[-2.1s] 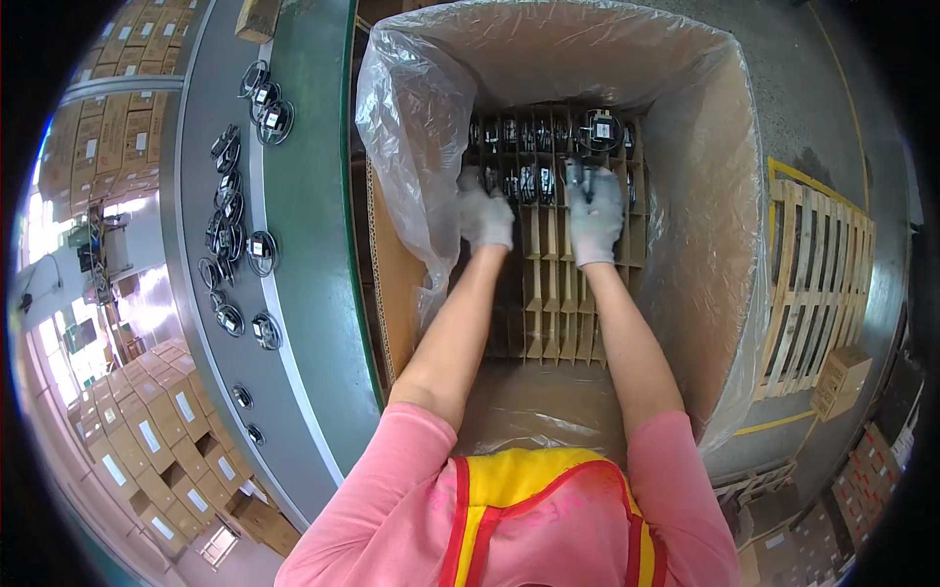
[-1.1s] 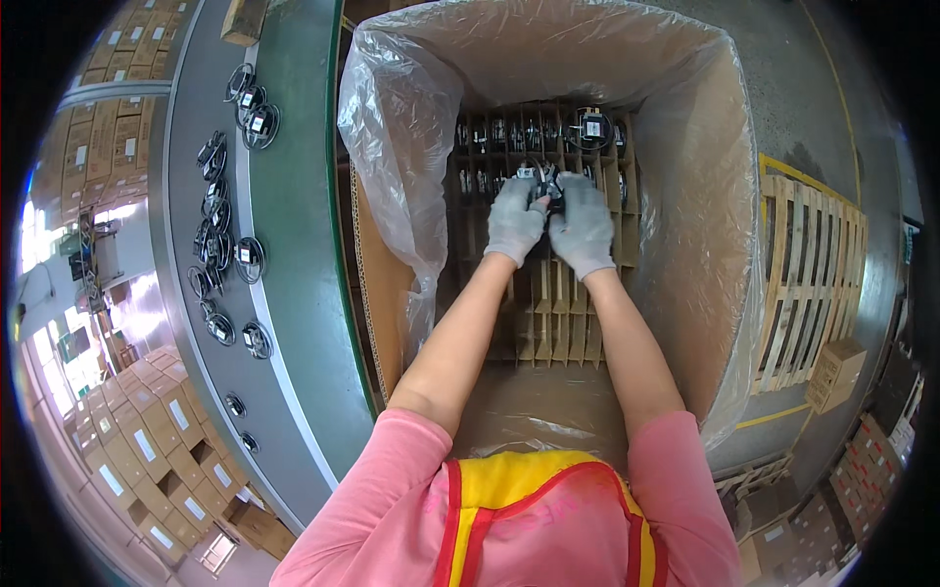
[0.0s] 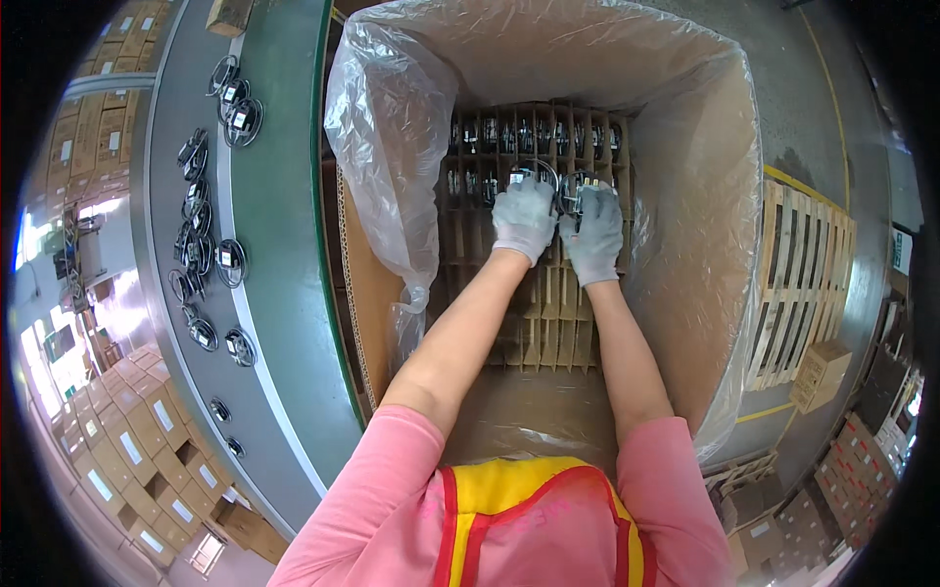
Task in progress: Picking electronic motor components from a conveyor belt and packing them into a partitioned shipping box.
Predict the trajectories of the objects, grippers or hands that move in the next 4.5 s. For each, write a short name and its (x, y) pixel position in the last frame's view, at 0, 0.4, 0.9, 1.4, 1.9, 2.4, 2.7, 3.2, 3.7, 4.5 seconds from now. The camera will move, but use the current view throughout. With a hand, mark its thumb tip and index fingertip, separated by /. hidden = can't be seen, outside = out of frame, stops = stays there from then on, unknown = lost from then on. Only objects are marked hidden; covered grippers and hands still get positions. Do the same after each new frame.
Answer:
black motor with coiled cable: (574, 197) (598, 193) hidden hidden hidden hidden hidden hidden hidden hidden
black motor with coiled cable: (530, 179) (499, 180) (492, 185) hidden hidden hidden hidden hidden hidden hidden
left hand: (549, 208)/(542, 195) (503, 186)/(492, 174) (455, 121)/(442, 97) (393, 85)/(365, 58) (434, 452)/(414, 407) (258, 360)/(243, 345) (230, 288)/(203, 275) (231, 355)/(218, 340) (233, 372)/(219, 359) (224, 359)/(207, 355)
right hand: (572, 213)/(590, 187) (598, 208)/(612, 192) (601, 210)/(610, 193) (548, 248)/(560, 210) (584, 192)/(591, 171) (261, 179)/(262, 156) (218, 189)/(223, 163) (202, 260)/(197, 248) (235, 110)/(233, 93) (195, 275)/(171, 259)

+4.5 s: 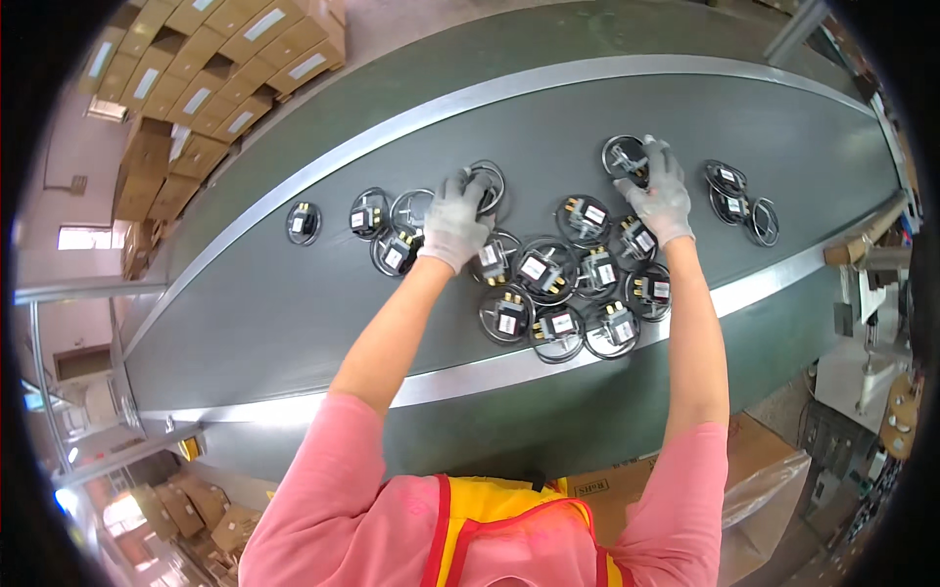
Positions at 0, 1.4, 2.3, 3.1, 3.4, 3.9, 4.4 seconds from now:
bunch of black cabled motors: hidden (408, 356) (408, 356) (408, 356) (408, 356) (408, 356) (427, 298)
bunch of black cabled motors: hidden hidden (487, 298) (403, 312) (414, 324) (457, 323) (484, 280)
black motor with coiled cable: hidden hidden (302, 356) (271, 378) stops
black motor with coiled cable: hidden hidden (385, 296) (373, 330) (372, 306) (382, 278) (393, 279)
left hand: (486, 216)/(485, 181) (406, 320)/(404, 309) (327, 375)/(321, 360) (372, 365)/(371, 354) (387, 330)/(384, 314) (387, 318)/(391, 311) (397, 313)/(410, 304)
right hand: (624, 183)/(647, 140) (684, 199)/(690, 194) (490, 332)/(477, 312) (423, 307)/(424, 293) (427, 335)/(424, 321) (464, 346)/(466, 329) (471, 316)/(484, 310)

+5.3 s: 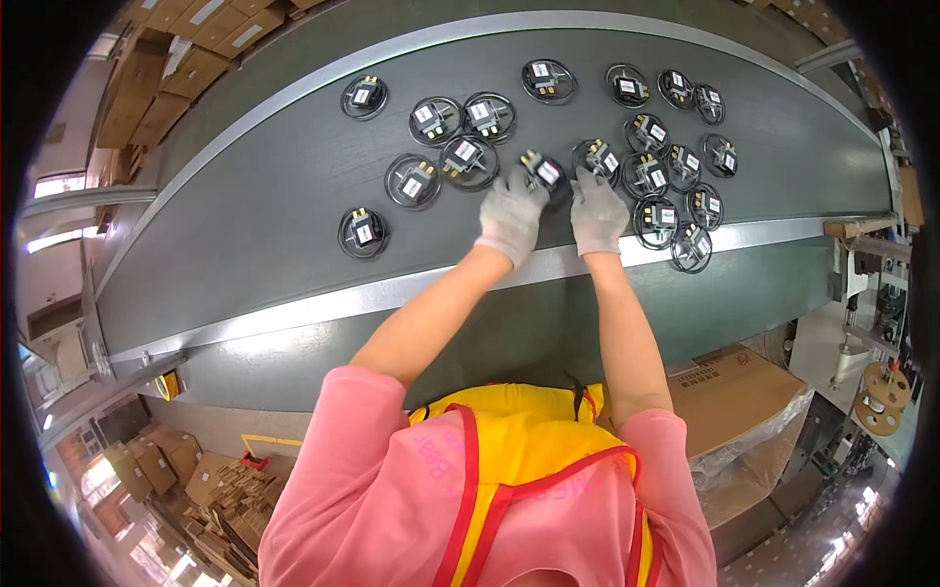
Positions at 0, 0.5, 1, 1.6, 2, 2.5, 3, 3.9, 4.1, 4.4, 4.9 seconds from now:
bunch of black cabled motors: (542, 175) (409, 237) (326, 235) (336, 214) (375, 164) (454, 214) (418, 169) (391, 91) (389, 92) (379, 120) (431, 224)
bunch of black cabled motors: (596, 161) (508, 105) (527, 120) (503, 121) (450, 106) (614, 30) (588, 109) (593, 114) (580, 176) (604, 240) (636, 335)
black motor with coiled cable: (364, 97) (364, 97) (364, 97) (364, 97) (364, 97) (364, 97) (364, 97) (423, 98) (425, 101) hidden hidden
black motor with coiled cable: (413, 181) (413, 181) (413, 181) (413, 181) (434, 188) hidden hidden hidden hidden hidden hidden
black motor with coiled cable: (627, 85) (627, 85) (627, 85) (627, 85) (627, 85) (627, 85) (627, 85) (627, 85) (506, 189) (457, 227) (446, 215)
left hand: (529, 206)/(539, 195) (403, 239)/(416, 243) (354, 257)/(356, 247) (357, 236)/(351, 229) (387, 181)/(385, 175) (447, 249)/(445, 234) (422, 186)/(421, 196) (409, 125)/(404, 109) (412, 128)/(405, 108) (396, 141)/(388, 132) (446, 254)/(439, 224)
right hand: (575, 187)/(578, 175) (520, 135)/(515, 116) (521, 145)/(521, 142) (491, 148)/(492, 142) (456, 137)/(453, 108) (595, 46)/(615, 48) (571, 127)/(578, 133) (573, 132)/(590, 131) (565, 196)/(577, 192) (586, 265)/(595, 257) (618, 361)/(625, 362)

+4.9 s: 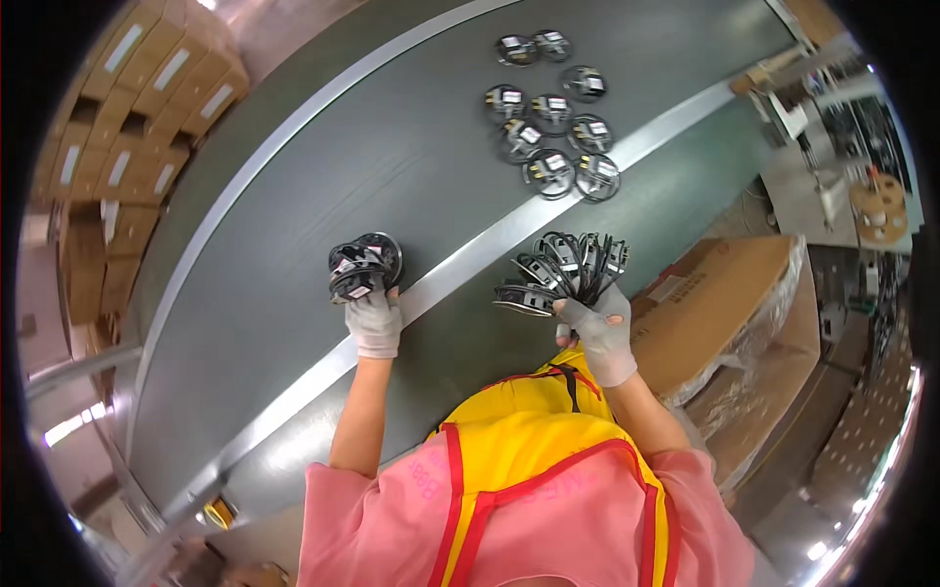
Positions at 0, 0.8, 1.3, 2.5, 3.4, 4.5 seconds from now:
bunch of black cabled motors: (364, 267) (729, 393) (665, 337) (663, 313) (670, 324) (684, 334)
bunch of black cabled motors: (566, 270) (739, 373) (715, 372) (698, 364) (690, 363) (700, 359)
left hand: (394, 289)/(373, 265) (751, 407)/(754, 374) (685, 345)/(683, 339) (661, 304)/(663, 285) (669, 315)/(680, 302) (685, 365)/(697, 351)
right hand: (561, 300)/(570, 298) (746, 371)/(743, 373) (717, 369)/(714, 375) (706, 376)/(704, 377) (699, 387)/(700, 382) (692, 370)/(713, 361)

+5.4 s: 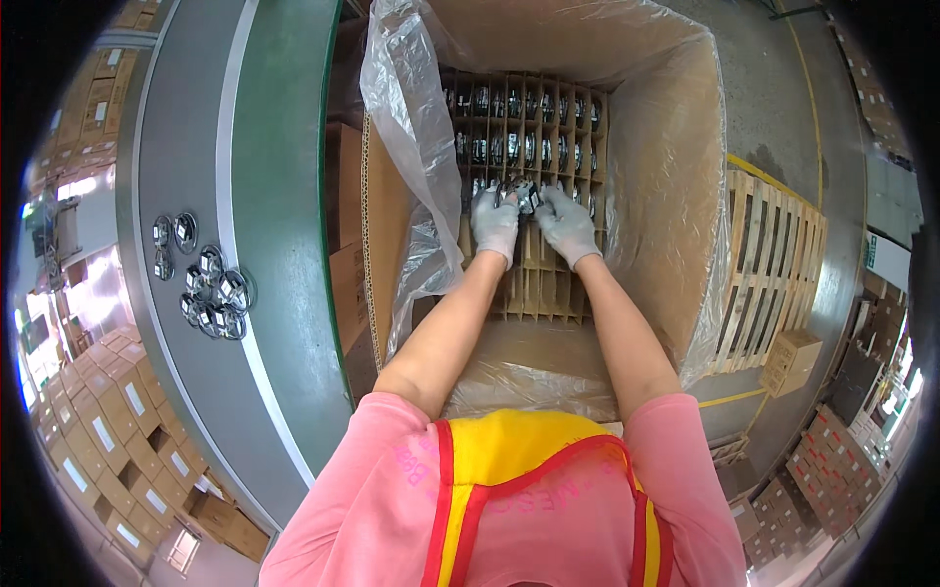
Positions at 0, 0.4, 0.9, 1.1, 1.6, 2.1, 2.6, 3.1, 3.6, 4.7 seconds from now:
bunch of black cabled motors: (502, 192) (501, 193) (497, 191) (482, 192) (475, 191) hidden hidden hidden hidden hidden
bunch of black cabled motors: (210, 320) (210, 320) (210, 320) (210, 320) (210, 320) (206, 348) (218, 384) (193, 341) (201, 366) (153, 331)
bunch of black cabled motors: (229, 321) (229, 321) (229, 321) (229, 321) (229, 321) (229, 321) (243, 256) (203, 247) (196, 245) (208, 257)
left hand: (515, 195)/(503, 189) (506, 192)/(497, 188) (531, 217)/(521, 199) (509, 202)/(503, 189) (418, 189)/(362, 146) (265, 336)/(252, 326) (259, 371)/(252, 370) (239, 338)/(223, 328) (245, 360)/(238, 358) (168, 302)/(168, 301)
right hand: (543, 209)/(548, 192) (543, 209)/(553, 195) (537, 196)/(530, 200) (519, 194)/(520, 190) (510, 197)/(512, 181) (293, 126)/(277, 113) (273, 260)/(263, 257) (227, 248)/(217, 242) (213, 254)/(221, 247) (234, 267)/(228, 256)

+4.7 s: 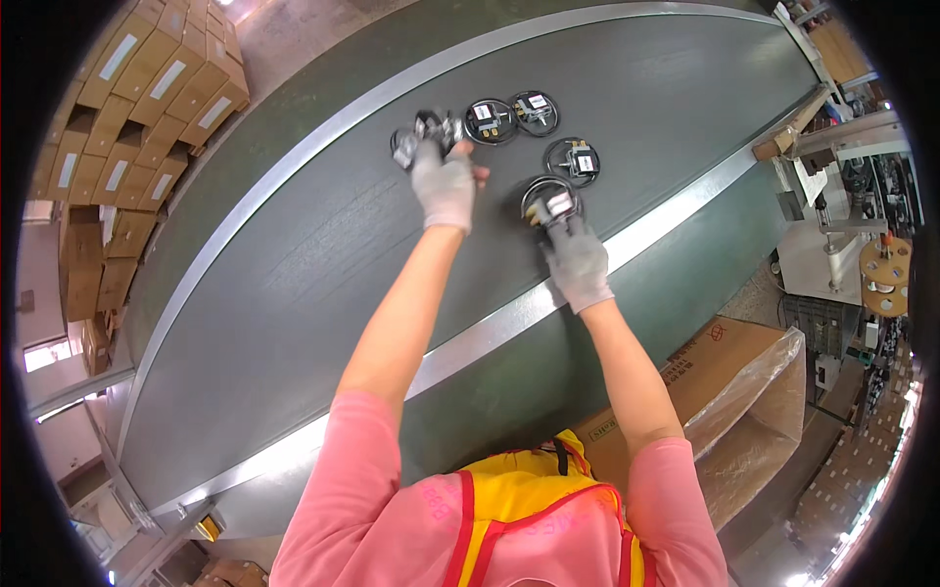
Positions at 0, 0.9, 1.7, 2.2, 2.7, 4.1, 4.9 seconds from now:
bunch of black cabled motors: (427, 138) (420, 167) (376, 210) (670, 357) (772, 545) (768, 545) (763, 505)
bunch of black cabled motors: (552, 204) (578, 165) (449, 167) (774, 331) (772, 544) (758, 522) (734, 496)
black motor with coiled cable: (535, 113) (482, 155) hidden hidden hidden hidden hidden
left hand: (463, 146)/(459, 143) (429, 209)/(428, 189) (404, 221)/(399, 215) (616, 350)/(609, 329) (728, 523)/(746, 518) (732, 532)/(736, 525) (736, 486)/(737, 477)
right hand: (550, 244)/(558, 230) (564, 197)/(580, 190) (461, 197)/(469, 185) (722, 348)/(738, 332) (754, 522)/(767, 524) (741, 515)/(754, 512) (727, 495)/(723, 494)

